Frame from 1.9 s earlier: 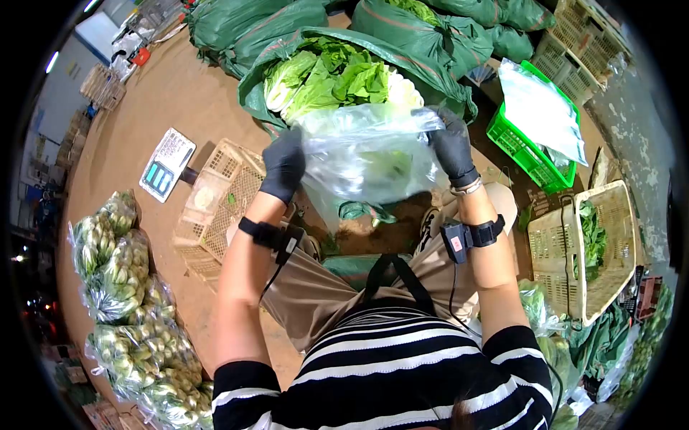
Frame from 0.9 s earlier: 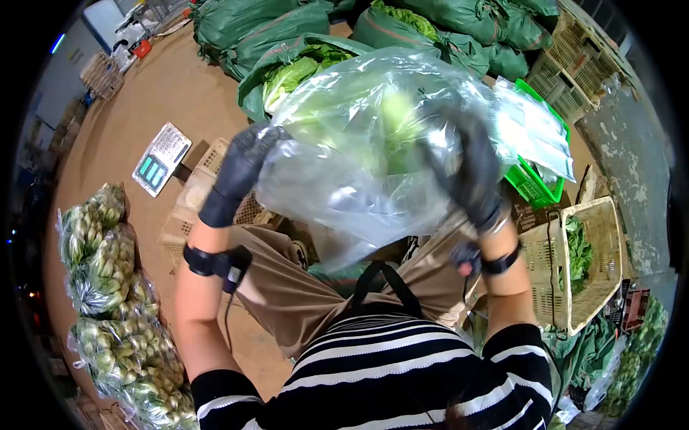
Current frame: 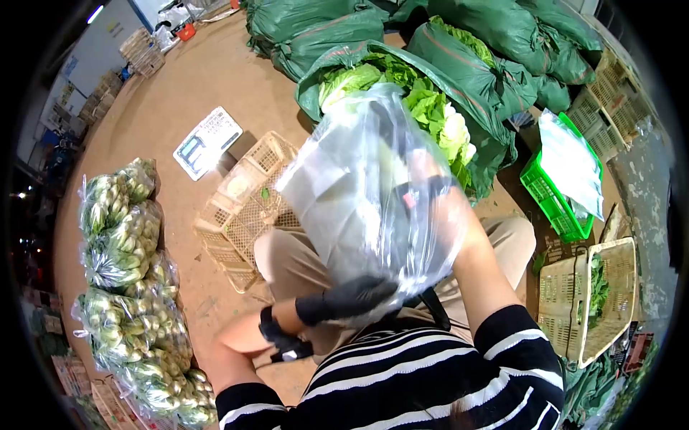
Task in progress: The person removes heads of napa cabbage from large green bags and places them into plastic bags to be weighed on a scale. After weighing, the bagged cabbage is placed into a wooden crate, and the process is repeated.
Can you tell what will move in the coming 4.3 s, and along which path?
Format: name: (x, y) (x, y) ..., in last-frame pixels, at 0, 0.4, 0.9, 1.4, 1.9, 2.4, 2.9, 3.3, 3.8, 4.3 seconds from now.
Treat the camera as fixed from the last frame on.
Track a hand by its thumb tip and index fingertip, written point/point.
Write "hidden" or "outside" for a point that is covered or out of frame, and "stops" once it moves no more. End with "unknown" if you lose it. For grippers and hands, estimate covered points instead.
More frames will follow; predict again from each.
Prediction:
clear plastic bag: (371, 199) (276, 177) (209, 226) (276, 218) (281, 218) (282, 224) (278, 224) (275, 226) (277, 229) (266, 222)
left hand: (390, 286)/(393, 287) (119, 200)/(129, 184) (114, 242)/(98, 222) (243, 237)/(245, 236) (233, 247)/(234, 245) (240, 239)/(241, 237) (234, 243)/(234, 242) (247, 260)/(250, 260) (254, 241)/(253, 240) (243, 225)/(237, 221)
right hand: (404, 175)/(412, 170) (377, 134)/(386, 127) (282, 187)/(287, 177) (320, 200)/(321, 190) (313, 184)/(312, 173) (320, 204)/(318, 189) (295, 209)/(291, 195) (309, 209)/(308, 194) (310, 216)/(308, 203) (301, 204)/(299, 194)

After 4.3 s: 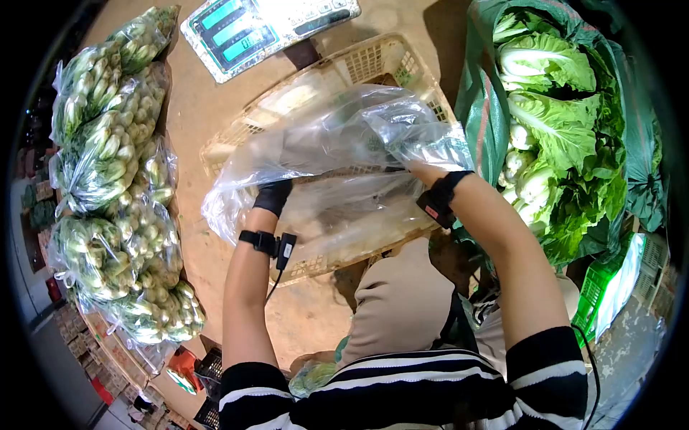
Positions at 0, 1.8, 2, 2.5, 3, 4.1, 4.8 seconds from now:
clear plastic bag: (334, 172) (413, 78) stops
bunch of napa cabbage heads: (576, 220) (576, 220) (592, 206) (585, 188) (591, 199) (638, 281) (300, 217)
left hand: (292, 161)/(284, 148) (642, 250)/(640, 243) (625, 192)/(624, 176) (606, 175)/(612, 152) (617, 197)/(612, 176) (633, 316)/(667, 261) (361, 187)/(350, 117)
right hand: (403, 180)/(403, 154) (631, 262)/(632, 254) (597, 212)/(586, 211) (603, 200)/(584, 197) (605, 210)/(591, 203) (625, 287)/(648, 274) (382, 217)/(368, 183)

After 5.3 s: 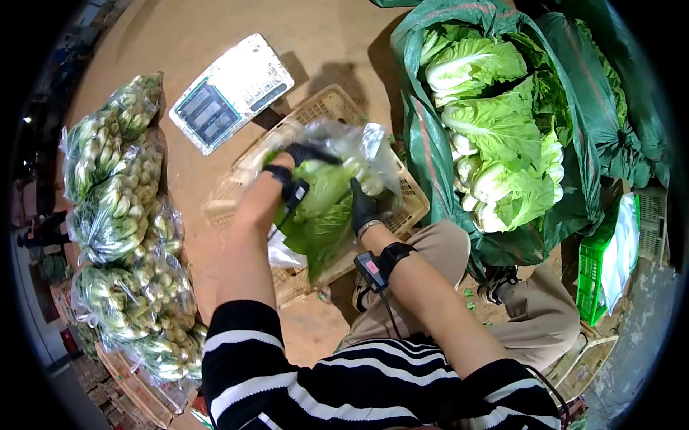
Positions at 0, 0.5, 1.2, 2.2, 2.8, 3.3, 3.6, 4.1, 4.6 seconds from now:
clear plastic bag: (344, 161) (344, 161) (304, 192) (299, 220) (280, 210) (289, 198) (302, 201) (268, 238) (293, 200)
bunch of napa cabbage heads: (325, 196) (316, 197) (292, 210) (306, 206) (297, 213) (298, 196) (305, 205) (305, 218) (291, 224)
left hand: (333, 153)/(329, 140) (286, 159)/(285, 153) (278, 238)/(272, 224) (247, 297)/(246, 298) (327, 209)/(305, 164) (343, 202)/(325, 157) (339, 203)/(319, 161) (337, 202)/(322, 164) (243, 230)/(234, 205)
right hand: (353, 175)/(358, 185) (349, 184)/(352, 194) (315, 226)/(303, 185) (323, 208)/(312, 172) (331, 161)/(337, 129) (347, 156)/(354, 146) (374, 146)/(371, 148) (289, 192)/(279, 156) (340, 132)/(327, 85)

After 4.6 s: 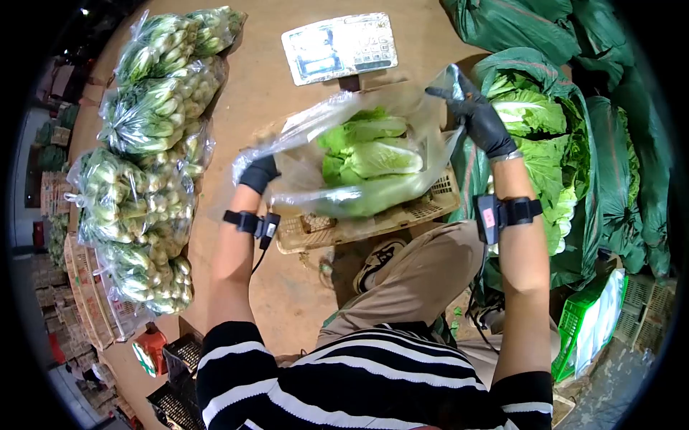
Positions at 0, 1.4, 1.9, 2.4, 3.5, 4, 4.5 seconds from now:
clear plastic bag: (355, 156) (404, 153) (416, 98) (394, 102) (350, 170) (345, 160) (342, 157)
bunch of napa cabbage heads: (371, 159) (378, 170) (368, 157) (361, 160) (362, 172) stops
left hand: (295, 166)/(297, 142) (393, 138)/(381, 122) (389, 148)/(391, 130) (403, 181)/(410, 156) (316, 176)/(318, 165) (321, 184)/(320, 174) (307, 179)/(307, 174)
right hand: (447, 103)/(444, 73) (456, 132)/(458, 81) (435, 40)/(417, 23) (457, 65)/(440, 29) (495, 69)/(460, 36) (357, 213)/(351, 196) (375, 153)/(381, 130)

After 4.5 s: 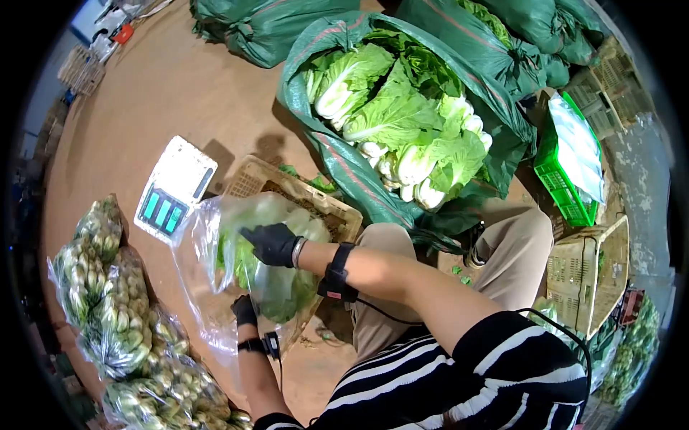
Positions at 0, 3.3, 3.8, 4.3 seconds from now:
clear plastic bag: (248, 263) (303, 320) stops
bunch of napa cabbage heads: (439, 170) (440, 154) (280, 266) (271, 273)
left hand: (247, 293)/(245, 288) (314, 285)/(295, 180) (227, 302)/(225, 280) (245, 310)/(234, 286)
right hand: (258, 248)/(246, 227) (388, 271)/(374, 255) (269, 329)/(269, 327) (264, 332)/(271, 335)

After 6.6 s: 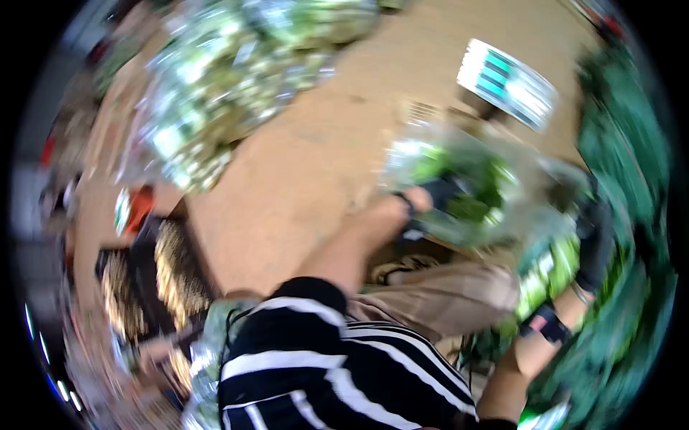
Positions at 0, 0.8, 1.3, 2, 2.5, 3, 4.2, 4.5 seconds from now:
clear plastic bag: (474, 188) (446, 171) (442, 159) (461, 154) (468, 169) stops
bunch of napa cabbage heads: (463, 185) (436, 170) (445, 168) (455, 166) stops
loose green cabbage leaf: hidden hidden hidden (470, 165) (491, 310) (533, 336) stops
left hand: (455, 207)/(471, 188) (367, 132)/(371, 133) (358, 103)/(375, 98) (336, 113)/(341, 102) (313, 100)/(304, 89) (582, 275)/(584, 268) (583, 244)/(573, 233) (582, 247)/(574, 238)
right hand: (598, 214)/(592, 199) (440, 200)/(452, 175) (463, 152)/(477, 129) (452, 141)/(455, 138) (553, 373)/(549, 364) (538, 354)/(544, 344) (568, 265)/(568, 262) (568, 265)/(568, 266)

